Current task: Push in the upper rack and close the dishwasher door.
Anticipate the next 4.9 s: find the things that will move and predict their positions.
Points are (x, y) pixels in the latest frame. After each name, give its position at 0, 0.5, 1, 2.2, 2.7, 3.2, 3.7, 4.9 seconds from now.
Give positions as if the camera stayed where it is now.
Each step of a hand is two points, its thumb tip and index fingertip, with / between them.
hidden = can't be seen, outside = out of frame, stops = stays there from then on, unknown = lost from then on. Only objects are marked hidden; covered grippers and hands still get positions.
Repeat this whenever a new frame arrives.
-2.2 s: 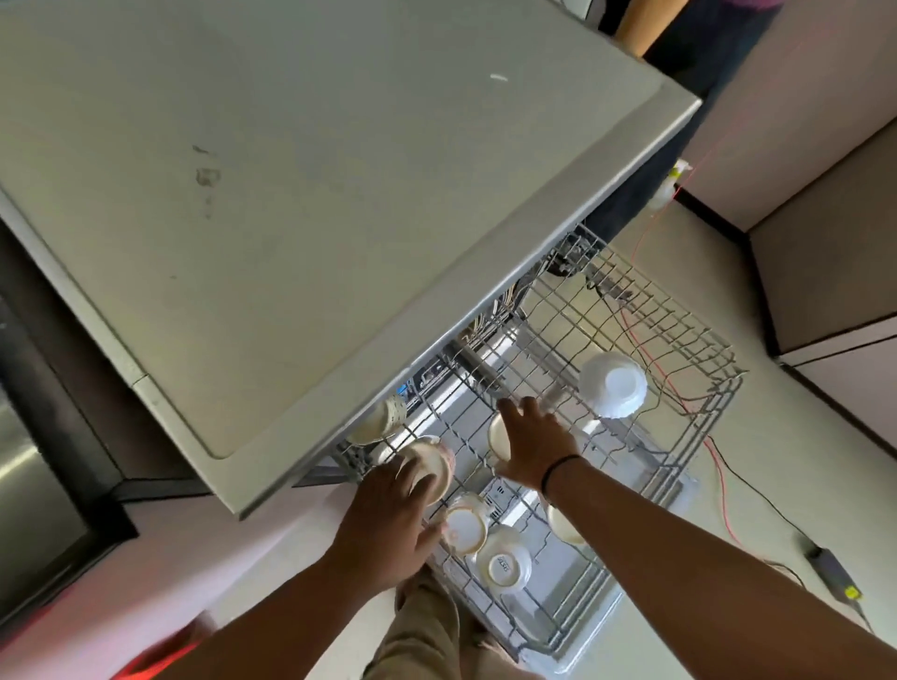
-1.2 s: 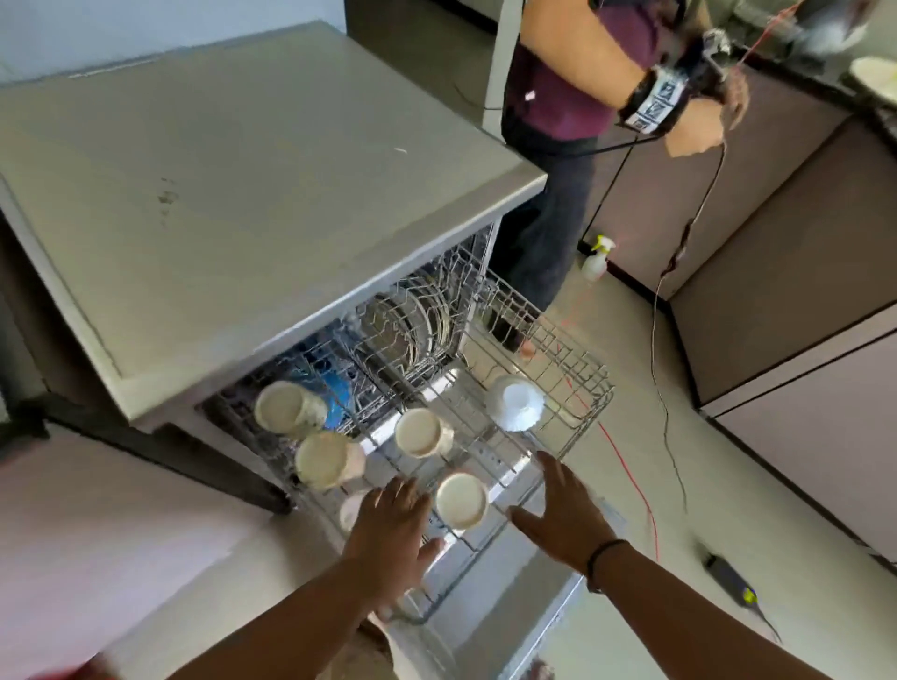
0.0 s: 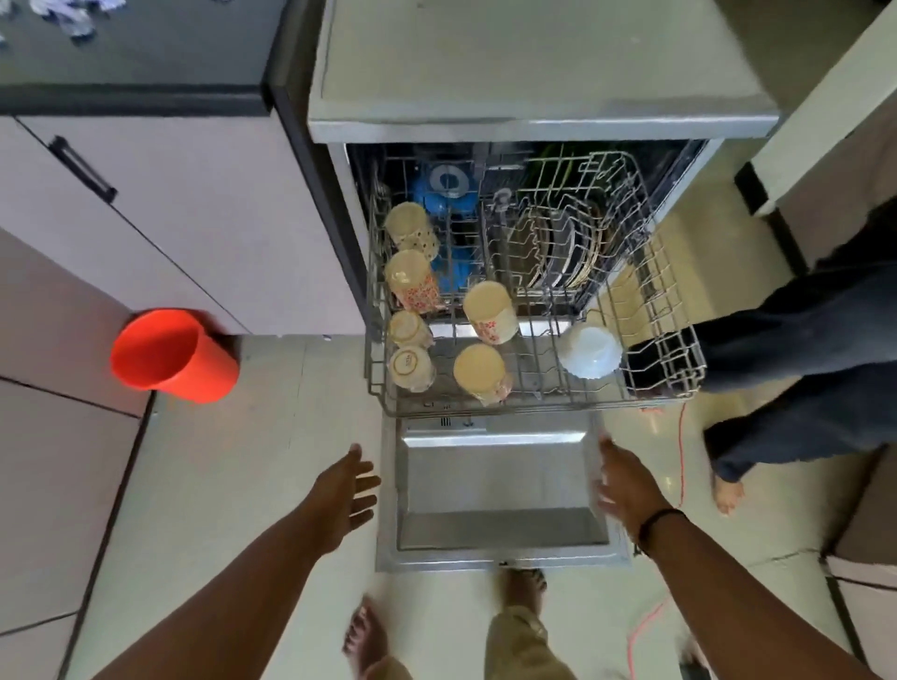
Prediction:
upper wire dishwasher rack: (526, 294) (523, 296) (516, 269) (504, 166) (503, 165) (505, 188) stops
left hand: (359, 447)/(376, 468) (437, 411)/(453, 410) (437, 361)/(449, 356) (426, 219)/(434, 233) (428, 214)/(428, 230) (436, 339)/(439, 346) (415, 563)/(425, 583) (420, 554)/(439, 553)
right hand: (598, 415)/(585, 446) (627, 391)/(596, 394) (601, 355)/(574, 353) (574, 219)/(554, 240) (575, 215)/(562, 226) (563, 353)/(559, 353) (561, 548)/(560, 561) (608, 558)/(598, 548)

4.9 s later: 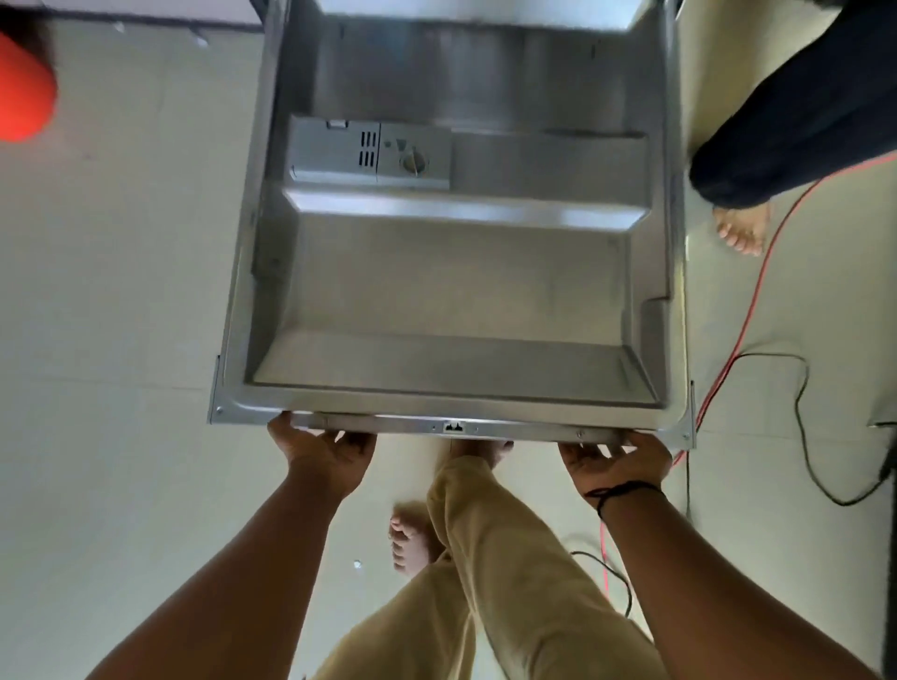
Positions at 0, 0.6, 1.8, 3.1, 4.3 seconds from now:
steel dishwasher door: (462, 217) outside outside outside outside
right hand: (618, 427)/(604, 411) outside unknown

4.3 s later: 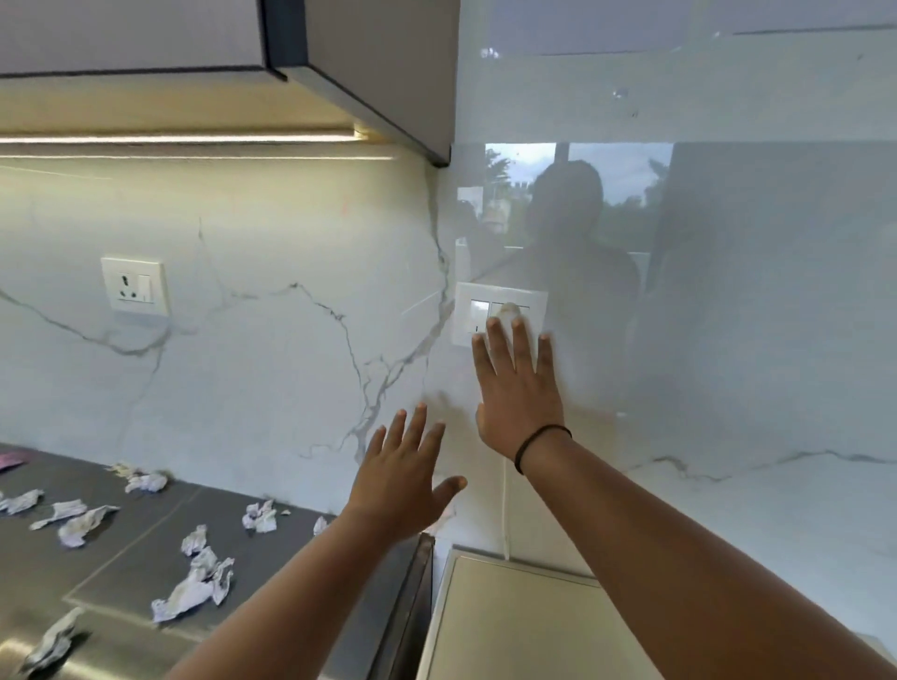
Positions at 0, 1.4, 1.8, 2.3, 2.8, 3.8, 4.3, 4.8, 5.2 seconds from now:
left hand: (463, 470)/(440, 410) outside unknown
right hand: (483, 395)/(481, 332) outside unknown

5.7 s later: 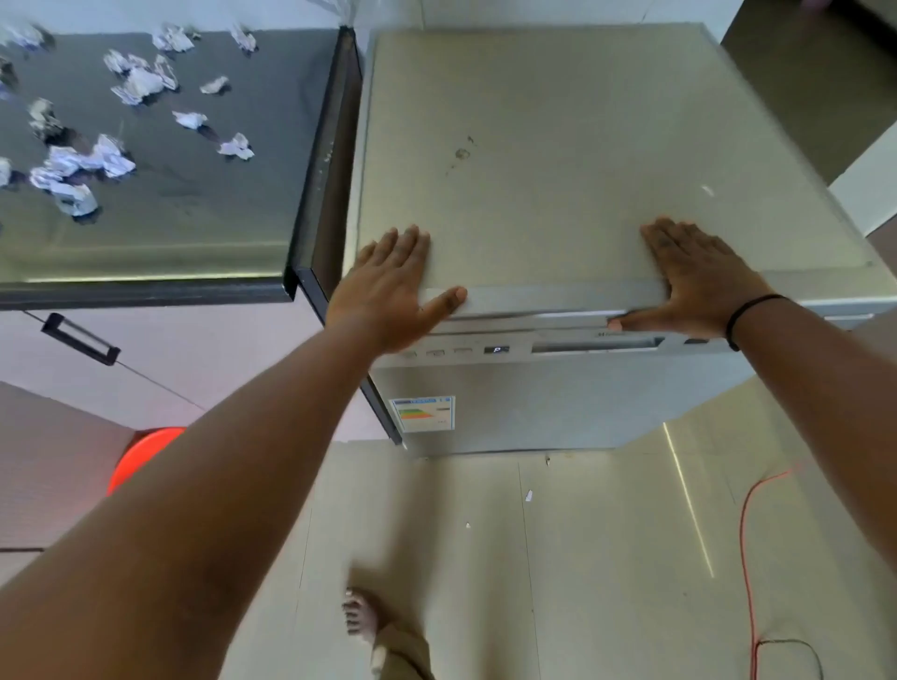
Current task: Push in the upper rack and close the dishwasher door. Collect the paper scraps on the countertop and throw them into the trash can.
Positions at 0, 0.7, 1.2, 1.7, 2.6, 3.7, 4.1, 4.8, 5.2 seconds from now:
bunch of crumpled paper scraps: (81, 164) (81, 164) (81, 164) (81, 164) (111, 119) (129, 128) (94, 129) outside outside
bunch of crumpled paper scraps: (142, 80) (142, 80) (142, 80) (142, 80) (164, 79) (121, 83) (110, 41) outside outside
left hand: (460, 290)/(421, 230) (293, 242)/(282, 196) (5, 224)/outside (41, 201)/outside (106, 119)/(66, 63) (111, 95)/(107, 124) (71, 94)/(68, 127) outside outside
right hand: (612, 327)/(644, 225) (301, 249)/(335, 189) (167, 181)/(228, 121) (63, 204)/(89, 116) (151, 84)/(211, 38) (89, 73)/(133, 85) (99, 37)/(116, 52) outside outside

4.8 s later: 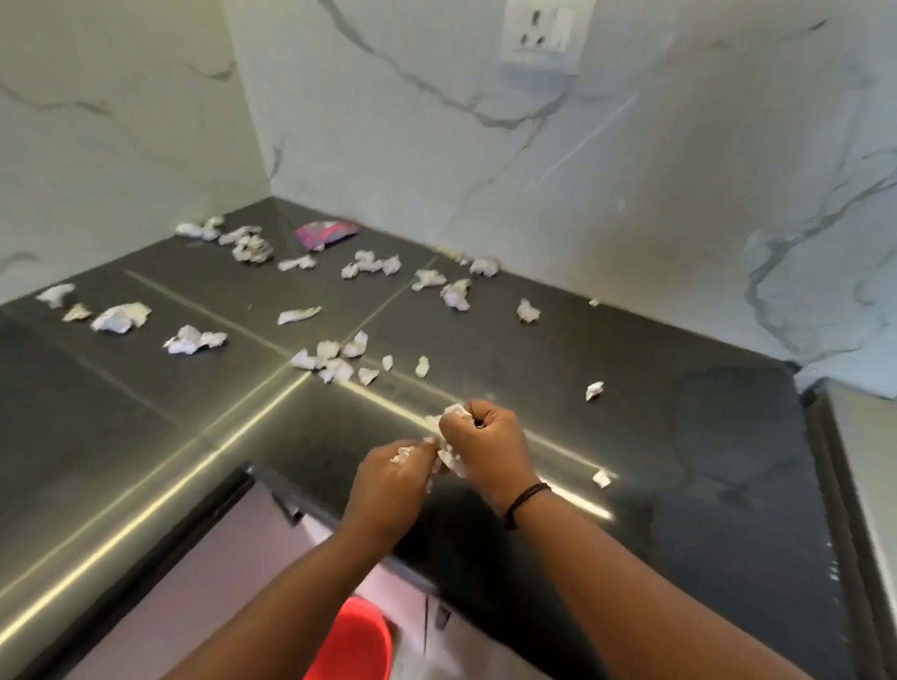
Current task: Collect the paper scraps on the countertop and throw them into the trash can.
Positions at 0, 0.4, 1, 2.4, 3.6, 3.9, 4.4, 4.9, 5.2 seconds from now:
bunch of crumpled paper scraps: (405, 454) outside outside hidden hidden hidden hidden hidden hidden
bunch of crumpled paper scraps: (451, 432) outside outside hidden hidden hidden hidden hidden hidden
left hand: (432, 439)/(441, 479) outside outside (315, 656)/(311, 625) (373, 364)/(320, 323) (375, 361)/(333, 322) (384, 361)/(358, 317) (385, 366)/(364, 316) (380, 352)/(356, 310)
right hand: (445, 425)/(459, 442) outside outside outside/(345, 610) (552, 361)/(620, 349) (549, 316)/(602, 300) (510, 300)/(536, 281) (453, 256)/(456, 253) (436, 252)/(441, 252)

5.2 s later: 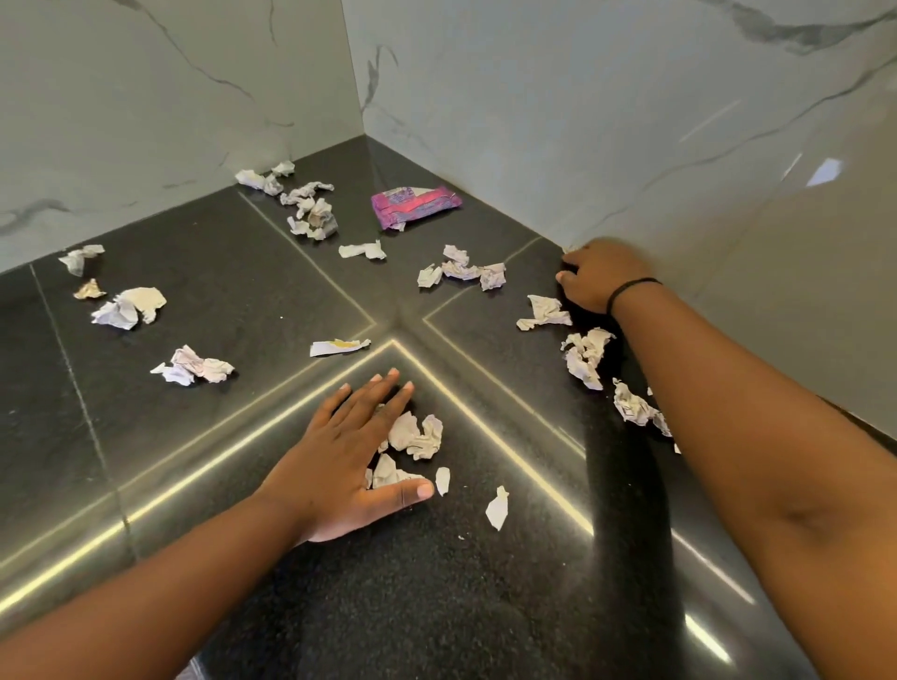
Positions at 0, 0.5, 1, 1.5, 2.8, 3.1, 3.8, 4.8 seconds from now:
bunch of torn white paper scraps: (402, 453) (402, 453) (402, 453) (402, 453) (411, 462) (425, 482) (456, 497) (468, 433)
bunch of crumpled printed paper scraps: (587, 356) (589, 356) (624, 404) (573, 406) (485, 475) (440, 521) (512, 536) (561, 500)
left hand: (426, 480)/(410, 376) (428, 483)/(416, 382) (427, 483)/(416, 382) (429, 496)/(416, 383) (413, 463)/(420, 439) (410, 491)/(438, 432) (462, 535)/(495, 466) (508, 422)/(474, 428)
right hand: (563, 265)/(571, 261) (579, 293)/(583, 295) (675, 340)/(673, 344) (559, 449)/(567, 337) (514, 430)/(513, 463) (467, 507)/(477, 507) (492, 488)/(525, 528) (549, 436)/(575, 495)

